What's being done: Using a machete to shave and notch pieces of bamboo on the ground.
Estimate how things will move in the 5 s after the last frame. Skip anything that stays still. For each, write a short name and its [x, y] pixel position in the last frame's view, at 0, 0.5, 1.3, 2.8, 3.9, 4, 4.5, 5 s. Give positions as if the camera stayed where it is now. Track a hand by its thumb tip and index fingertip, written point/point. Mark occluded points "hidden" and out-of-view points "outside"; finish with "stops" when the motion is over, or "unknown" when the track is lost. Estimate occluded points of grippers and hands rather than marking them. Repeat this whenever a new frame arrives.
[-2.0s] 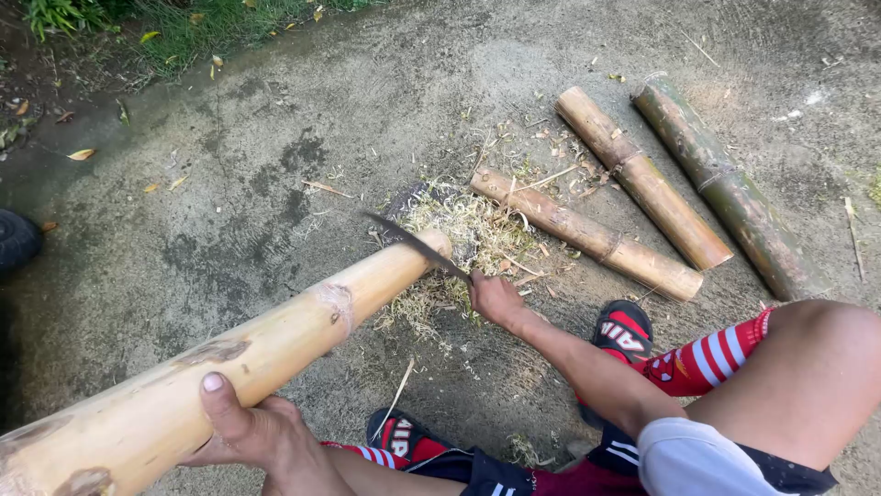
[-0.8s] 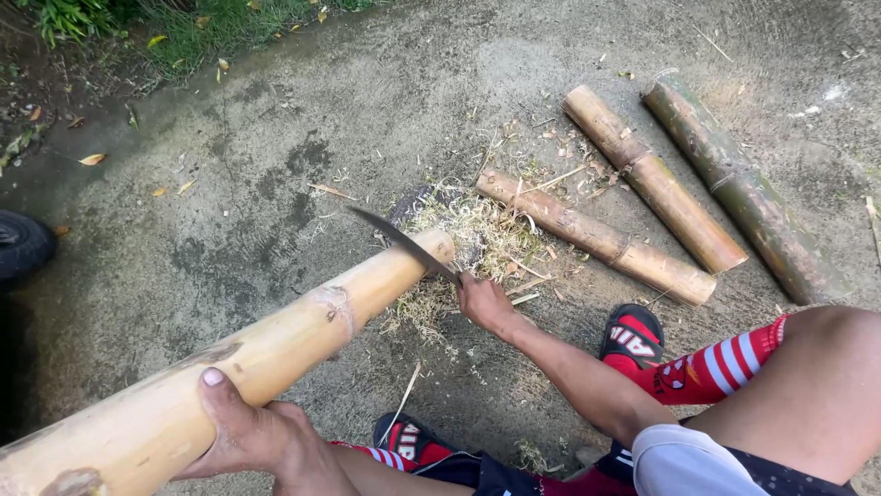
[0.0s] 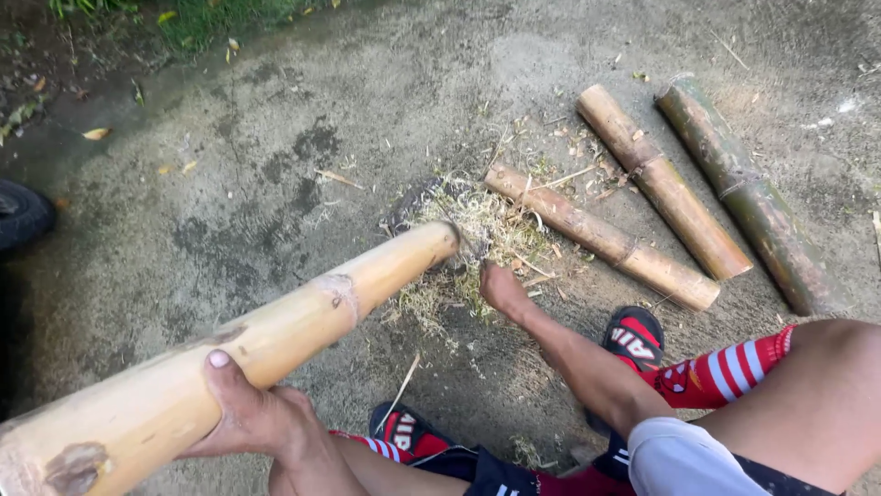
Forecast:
pale shaved bamboo section: [255, 350] [254, 348] [253, 349] [260, 367] stops
machete: [471, 249] [453, 257] [469, 248] [475, 246] [482, 250] [470, 254] [475, 246] [453, 252]
left hand: [220, 362]/[131, 416] [220, 359]/[137, 407] [224, 358]/[137, 421] [234, 393]/[156, 409] [239, 393]/[170, 394] [241, 393]/[183, 385] [244, 393]/[174, 393] [237, 390]/[168, 396]
right hand: [492, 275]/[485, 285] [472, 277]/[473, 285] [487, 274]/[482, 282] [488, 262]/[495, 276] [495, 265]/[502, 275] [489, 272]/[497, 280] [483, 260]/[490, 271] [471, 266]/[481, 273]

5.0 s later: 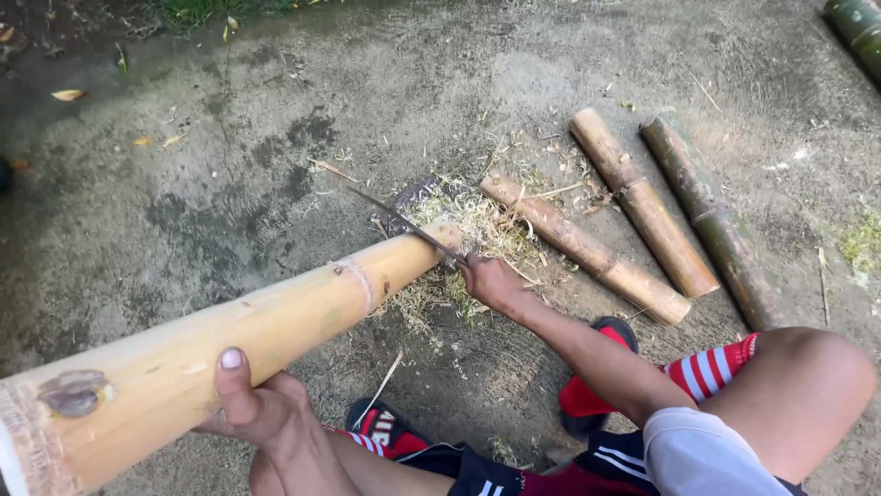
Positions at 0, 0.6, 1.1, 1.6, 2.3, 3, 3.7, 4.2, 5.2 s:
pale shaved bamboo section: [259, 333] [260, 329] [259, 325] [255, 324] [250, 323] [249, 327] [246, 331] stops
machete: [446, 251] [474, 249] [453, 258] [470, 247] [452, 252] [436, 252] [444, 255] [461, 244] [461, 254]
left hand: [234, 357]/[148, 361] [237, 350]/[135, 362] [233, 347]/[134, 367] [228, 344]/[131, 374] [227, 334]/[123, 373] [225, 339]/[126, 370] [220, 341]/[121, 387] [213, 337]/[116, 381] [227, 340]/[123, 381]
right hand: [464, 266]/[472, 274] [484, 265]/[489, 280] [472, 275]/[478, 281] [482, 263]/[480, 278] [468, 272]/[472, 280] [457, 272]/[459, 271] [466, 278]/[469, 285] [472, 259]/[470, 271] [475, 274]/[476, 279]

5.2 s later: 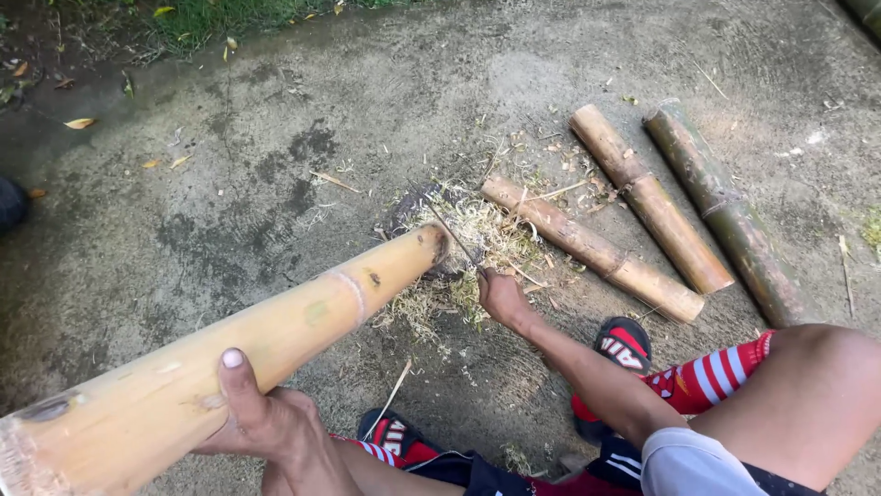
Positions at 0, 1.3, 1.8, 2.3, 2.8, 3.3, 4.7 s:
pale shaved bamboo section: [251, 346] [275, 355] [276, 351] [277, 344] [272, 354] [275, 350] [270, 360]
machete: [468, 256] [458, 270] [468, 263] [473, 251] [472, 262] [459, 278] [466, 266]
left hand: [236, 357]/[140, 401] [230, 387]/[171, 390] [222, 392]/[176, 387] [279, 359]/[258, 364] [218, 384]/[169, 385] [216, 381]/[176, 392] [214, 379]/[149, 414]
right hand: [482, 276]/[484, 281] [474, 284]/[484, 293] [488, 273]/[486, 274] [485, 256]/[493, 270] [489, 273]/[490, 279] [476, 291]/[488, 295] [477, 275]/[486, 283]

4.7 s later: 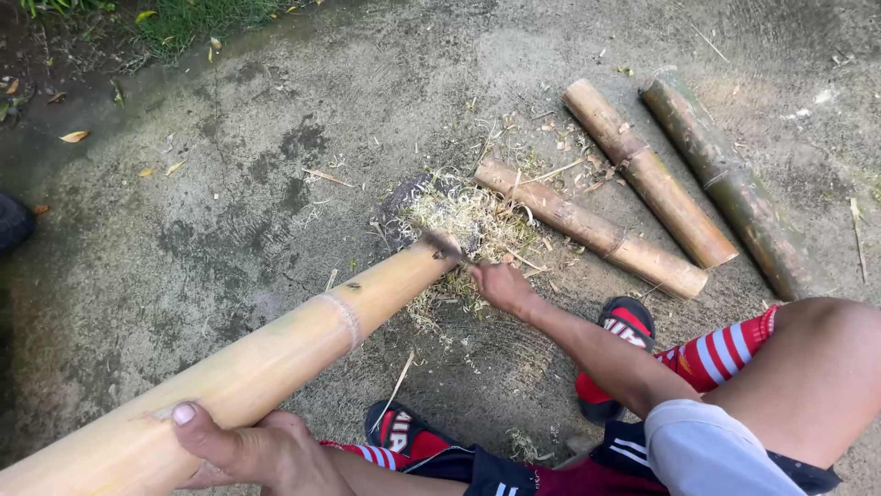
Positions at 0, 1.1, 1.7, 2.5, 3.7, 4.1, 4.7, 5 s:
pale shaved bamboo section: [248, 378] [257, 364] stops
machete: [458, 258] [464, 245] [456, 262] [459, 251] [443, 265] [441, 268] [462, 243] [440, 272]
left hand: [185, 406]/[130, 439] [198, 428]/[153, 425] [184, 416]/[193, 393] [198, 406]/[203, 392] [203, 421]/[181, 428] [205, 417]/[195, 406] [201, 405]/[195, 403] [207, 406]/[187, 406]
right hand: [469, 267]/[481, 274] [478, 257]/[486, 271] [471, 275]/[477, 285] [474, 263]/[482, 279] [463, 279]/[470, 289] [458, 284]/[468, 287] [474, 267]/[478, 276] [459, 285]/[467, 291]

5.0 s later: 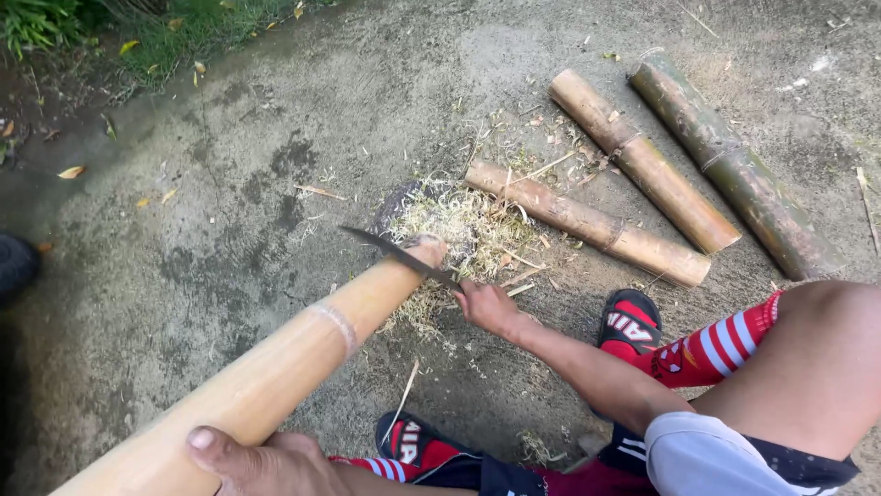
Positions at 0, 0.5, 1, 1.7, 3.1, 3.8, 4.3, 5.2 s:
pale shaved bamboo section: [252, 389] [251, 379] [249, 378] [246, 383] [235, 386] [234, 388] [230, 390] [228, 393]
machete: [438, 276] [453, 252] [442, 265] [431, 272] [428, 275] [435, 270] [446, 260] [439, 272]
left hand: [198, 437]/[184, 435] [203, 427]/[193, 434] [204, 422]/[185, 435] [211, 421]/[191, 446] [231, 398]/[143, 468] [228, 397]/[136, 472] [220, 408]/[143, 471] [221, 410]/[144, 479]

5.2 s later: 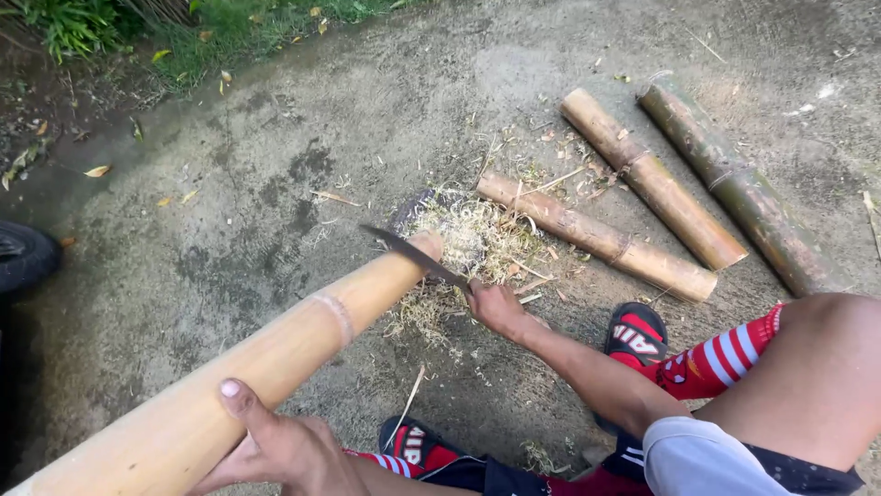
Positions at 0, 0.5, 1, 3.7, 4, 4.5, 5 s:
pale shaved bamboo section: [248, 379] [236, 396] hidden [272, 446] stops
machete: [447, 276] [490, 288] [495, 296] [495, 296] [495, 296] [495, 296] [502, 290]
tan and green bamboo section: [596, 237] [596, 237] [596, 237] [531, 221] [480, 215] [334, 292] [247, 226]
left hand: [241, 393]/[166, 459] [235, 405]/[167, 437] unknown
right hand: [471, 290]/[475, 298] [501, 297]/[501, 297] [567, 285]/[569, 270] [558, 255]/[554, 260] [538, 274]/[515, 271] [448, 379]/[448, 304] [531, 342]/[537, 310]

